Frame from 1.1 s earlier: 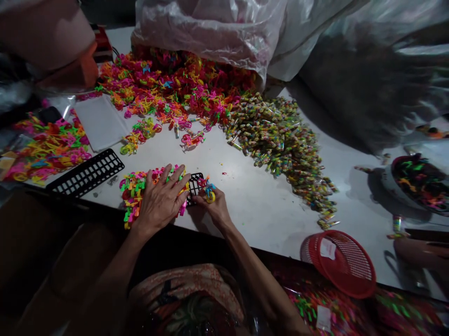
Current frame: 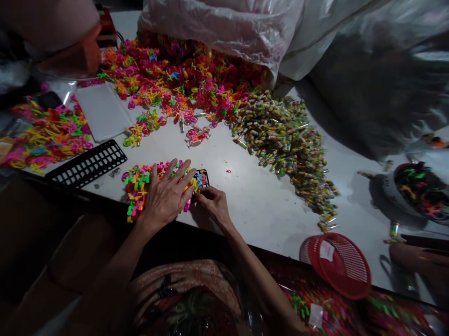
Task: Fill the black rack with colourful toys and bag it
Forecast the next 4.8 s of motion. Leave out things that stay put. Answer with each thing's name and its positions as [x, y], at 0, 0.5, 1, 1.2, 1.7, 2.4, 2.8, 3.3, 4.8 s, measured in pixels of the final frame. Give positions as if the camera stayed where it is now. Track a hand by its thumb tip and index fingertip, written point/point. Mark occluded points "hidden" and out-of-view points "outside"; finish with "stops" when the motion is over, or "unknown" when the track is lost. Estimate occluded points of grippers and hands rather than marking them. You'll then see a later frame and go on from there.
blue toy bicycle: [199, 181] [202, 192] [193, 200] [192, 203] [191, 202] stops
pink and red toy bicycle: [197, 137] [197, 137] [197, 137] [197, 137] [197, 137] [206, 160] [206, 158] hidden hidden
pink toy bicycle: hidden hidden hidden hidden hidden [214, 140] [214, 140] [214, 140] [203, 167]
left hand: [193, 186]/[197, 170] [193, 187]/[197, 170] [194, 189]/[196, 169] [195, 189]/[197, 170] [199, 185]/[203, 169] [194, 183]/[195, 164] [193, 183]/[191, 163] [194, 183]/[193, 161] [196, 184]/[200, 166]
right hand: [196, 195]/[196, 195] [193, 195]/[195, 198] [191, 202]/[187, 197] [193, 200]/[189, 199] [205, 180]/[201, 179] [211, 169]/[209, 167] [203, 172]/[207, 171] unknown

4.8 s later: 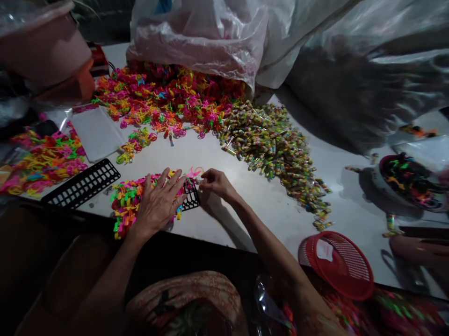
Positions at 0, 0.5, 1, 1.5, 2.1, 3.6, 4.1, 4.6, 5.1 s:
pink toy bicycle: [192, 177] [190, 181] [193, 195] hidden hidden hidden hidden hidden hidden
yellow toy bicycle: hidden hidden hidden hidden hidden [194, 165] [210, 184] [200, 180] [190, 179]
yellow toy bicycle with pink wheel: hidden hidden hidden hidden [160, 154] [226, 167] stops
left hand: [184, 194]/[188, 177] [184, 194]/[187, 176] [184, 194]/[187, 178] [188, 193]/[191, 180] [189, 191]/[191, 181] [193, 201]/[199, 191] [191, 203]/[201, 191] [191, 202]/[193, 199] [197, 209]/[205, 192]
right hand: [200, 182]/[199, 179] [196, 187]/[195, 188] [188, 204]/[189, 207] [178, 163]/[175, 160] [167, 158]/[165, 148] [206, 164]/[203, 163] [209, 195]/[212, 192] [194, 186]/[195, 186] [193, 189]/[192, 190]

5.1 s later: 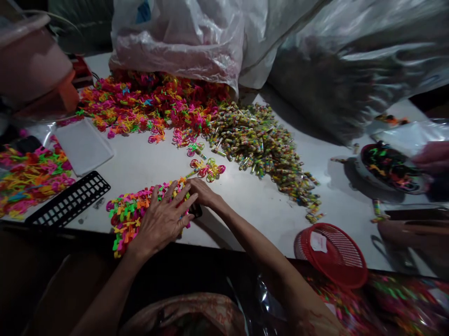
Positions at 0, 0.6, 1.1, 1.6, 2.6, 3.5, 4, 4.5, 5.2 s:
yellow toy bicycle with red wheel: [199, 168] [200, 172] [204, 186] [199, 207] hidden hidden hidden hidden hidden
yellow toy bicycle with pink wheel: [215, 171] [215, 171] [215, 171] [215, 171] hidden [230, 167] stops
green toy bicycle: [195, 148] [195, 148] [195, 148] [195, 148] [195, 148] [201, 180] [204, 179] [201, 204] hidden
left hand: [191, 213]/[198, 196] [189, 211]/[194, 196] [187, 210]/[193, 199] [188, 211]/[195, 194] [187, 219]/[192, 203] [188, 215]/[190, 203] [187, 215]/[191, 202] [187, 216]/[190, 202] [190, 214]/[193, 190]
right hand: [187, 194]/[186, 194] [203, 178]/[201, 175] [208, 192]/[210, 194] [192, 216]/[192, 216] unknown

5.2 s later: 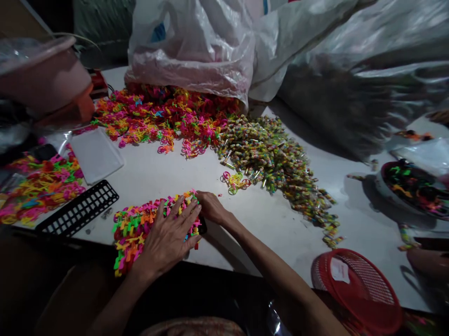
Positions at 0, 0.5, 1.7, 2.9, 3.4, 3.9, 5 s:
pink toy bicycle: hidden [194, 156] [222, 197] hidden hidden hidden hidden
orange toy bicycle: hidden hidden hidden [195, 152] [199, 164] [220, 202] [206, 196]
right hand: [197, 207]/[194, 208] [201, 155]/[199, 157] [213, 209]/[216, 207] [203, 150]/[199, 150] [206, 166]/[203, 167] [218, 211]/[220, 211] [203, 208]/[205, 207]

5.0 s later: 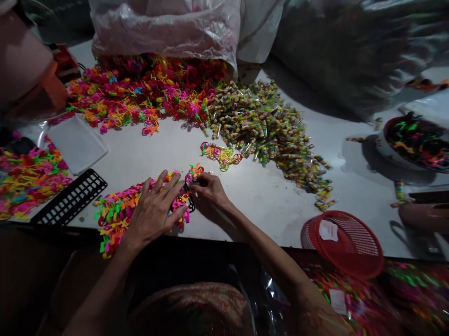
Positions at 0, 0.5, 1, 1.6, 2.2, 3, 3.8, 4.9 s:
yellow toy bicycle with pink wheel: [229, 158] [229, 158] [229, 158] [229, 158] [229, 172] [237, 194] [224, 202] [224, 212]
orange toy bicycle: [195, 174] [192, 176] [191, 174] [182, 177] hidden hidden hidden hidden
small candy tube: hidden hidden hidden hidden hidden hidden [258, 171] [233, 216]
left hand: [184, 205]/[185, 182] [184, 205]/[187, 180] [184, 205]/[186, 181] [183, 204]/[187, 183] [230, 186]/[221, 176] [228, 207]/[219, 195] [224, 200]/[215, 198] [226, 216]/[220, 211]
right hand: [193, 186]/[195, 184] [193, 186]/[196, 184] [184, 181]/[189, 183] [185, 187]/[183, 188] [231, 183]/[235, 175] [238, 190]/[238, 192] [258, 175]/[256, 172] [235, 216]/[232, 220]

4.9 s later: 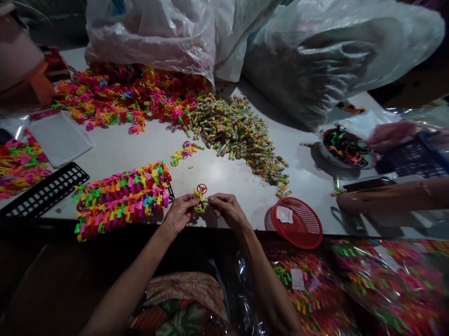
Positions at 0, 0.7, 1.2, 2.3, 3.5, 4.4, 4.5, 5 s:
black slotted rack: [126, 200] [126, 200] [126, 200] [129, 197] [179, 191] stops
yellow toy bicycle with pink wheel: [201, 198] [206, 202] [186, 193] [171, 186] hidden hidden hidden hidden
clear plastic bag: [60, 138] [60, 138] [60, 138] [60, 138] [60, 138] [59, 132] [58, 132] [68, 161]
left hand: [202, 200]/[197, 197] [203, 204]/[203, 196] [166, 189]/[168, 176] [169, 190]/[174, 171] [64, 154]/[63, 153] [57, 121]/[60, 124] [31, 110]/[43, 116] [118, 197]/[115, 185]
right hand: [208, 198]/[207, 204] [201, 214]/[200, 210] [186, 207]/[187, 202] [173, 196]/[171, 196] [192, 176]/[198, 174] unknown

